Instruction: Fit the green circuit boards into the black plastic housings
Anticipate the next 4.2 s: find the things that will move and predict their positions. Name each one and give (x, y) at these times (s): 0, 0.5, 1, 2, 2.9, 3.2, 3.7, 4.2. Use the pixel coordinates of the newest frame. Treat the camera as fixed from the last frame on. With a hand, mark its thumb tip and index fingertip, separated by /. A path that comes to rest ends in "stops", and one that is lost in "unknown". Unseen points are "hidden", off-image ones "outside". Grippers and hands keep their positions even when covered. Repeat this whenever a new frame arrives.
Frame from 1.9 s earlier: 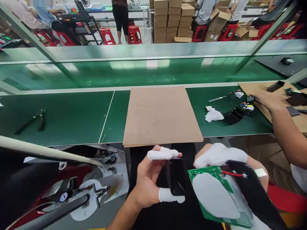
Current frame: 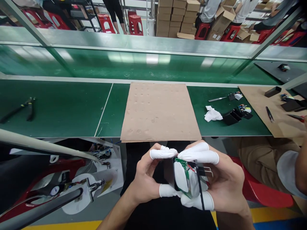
green circuit board with black plug cap: (188, 178) (185, 174) (182, 168) hidden (187, 181) (184, 181) stops
left hand: (183, 201)/(173, 157) (183, 199)/(172, 156) (182, 196)/(171, 154) (169, 193)/(163, 155) (174, 193)/(168, 156) (174, 195)/(169, 157) (174, 195)/(168, 157) (176, 192)/(169, 157)
right hand: (180, 198)/(185, 161) (178, 192)/(184, 161) (178, 182)/(179, 155) unknown

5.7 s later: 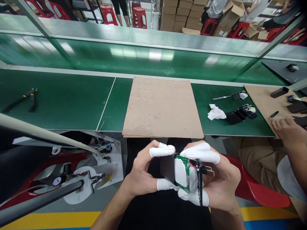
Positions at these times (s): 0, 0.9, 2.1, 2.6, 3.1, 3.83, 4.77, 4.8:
green circuit board with black plug cap: (188, 174) (192, 178) (213, 185) (193, 178) (192, 178) (191, 177) (196, 181) (195, 179)
right hand: (177, 190)/(187, 159) (182, 196)/(195, 162) (197, 196)/(208, 163) (186, 189)/(195, 163) (182, 198)/(193, 162) (182, 195)/(191, 162) (186, 202)/(197, 166) (186, 202)/(197, 165)

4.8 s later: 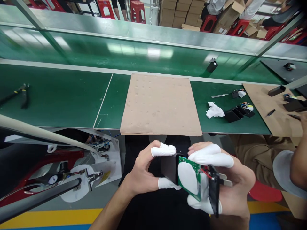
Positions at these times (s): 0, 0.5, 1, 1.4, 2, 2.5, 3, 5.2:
black plastic housing: (170, 167) (172, 168) (171, 168) (171, 168) (170, 167) (168, 167) (172, 167) (171, 161)
green circuit board with black plug cap: (197, 179) (194, 178) (193, 177) (192, 176) (197, 179) (205, 184) (196, 183) hidden
left hand: (179, 186)/(174, 153) (181, 185)/(179, 154) (182, 187)/(178, 154) (182, 188)/(178, 154) (179, 187)/(175, 153) (173, 185)/(164, 153) (174, 181)/(169, 152) (174, 179)/(169, 147)
right hand: (188, 202)/(199, 164) (184, 198)/(197, 162) (183, 190)/(194, 160) (183, 189)/(192, 162) (193, 206)/(202, 168) (204, 213)/(207, 165) (191, 213)/(197, 163) unknown

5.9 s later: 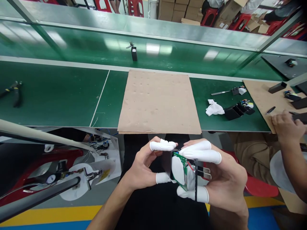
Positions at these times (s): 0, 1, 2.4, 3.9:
black plastic housing: (168, 164) (169, 164) (168, 161) (161, 145)
green circuit board with black plug cap: (185, 172) (183, 171) (178, 156) (171, 136)
left hand: (174, 182)/(171, 150) (176, 184)/(174, 150) (180, 183)/(169, 146) (155, 145)/(154, 137)
right hand: (178, 188)/(187, 159) (178, 185)/(184, 157) (173, 171)/(186, 131) (174, 140)/(172, 129)

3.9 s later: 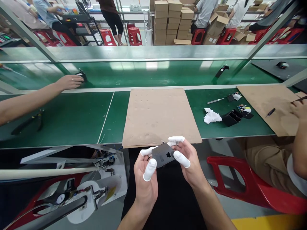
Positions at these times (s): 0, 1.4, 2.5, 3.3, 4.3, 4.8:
black plastic housing: (161, 157) (171, 168) (160, 162) (145, 132) (133, 113) (134, 114)
green circuit board with black plug cap: (169, 148) (171, 149) (165, 149) (155, 131) (172, 113) (174, 107)
left hand: (155, 157)/(155, 149) (164, 179)/(148, 160) (167, 162)/(158, 150) (140, 135)/(147, 126) (142, 112)/(139, 112) (142, 113)/(139, 114)
right hand: (172, 152)/(171, 141) (179, 152)/(177, 146) (169, 158)/(176, 146) (150, 140)/(155, 131) (172, 112)/(178, 117) (175, 101)/(180, 103)

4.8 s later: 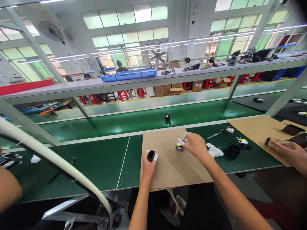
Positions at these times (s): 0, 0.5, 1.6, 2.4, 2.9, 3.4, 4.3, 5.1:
black plastic housing: (151, 155) (152, 156) (158, 205) outside outside outside outside (147, 217)
green circuit board with black plug cap: (181, 146) (176, 145) (169, 194) outside outside outside (134, 223) (155, 209)
left hand: (157, 154)/(155, 154) (158, 154)/(156, 154) (172, 217)/(154, 190) outside/(127, 226) outside outside outside/(127, 207) outside/(147, 197)
right hand: (180, 141)/(185, 142) (173, 145)/(177, 145) (178, 219)/(162, 183) outside outside outside outside/(129, 209) outside/(148, 197)

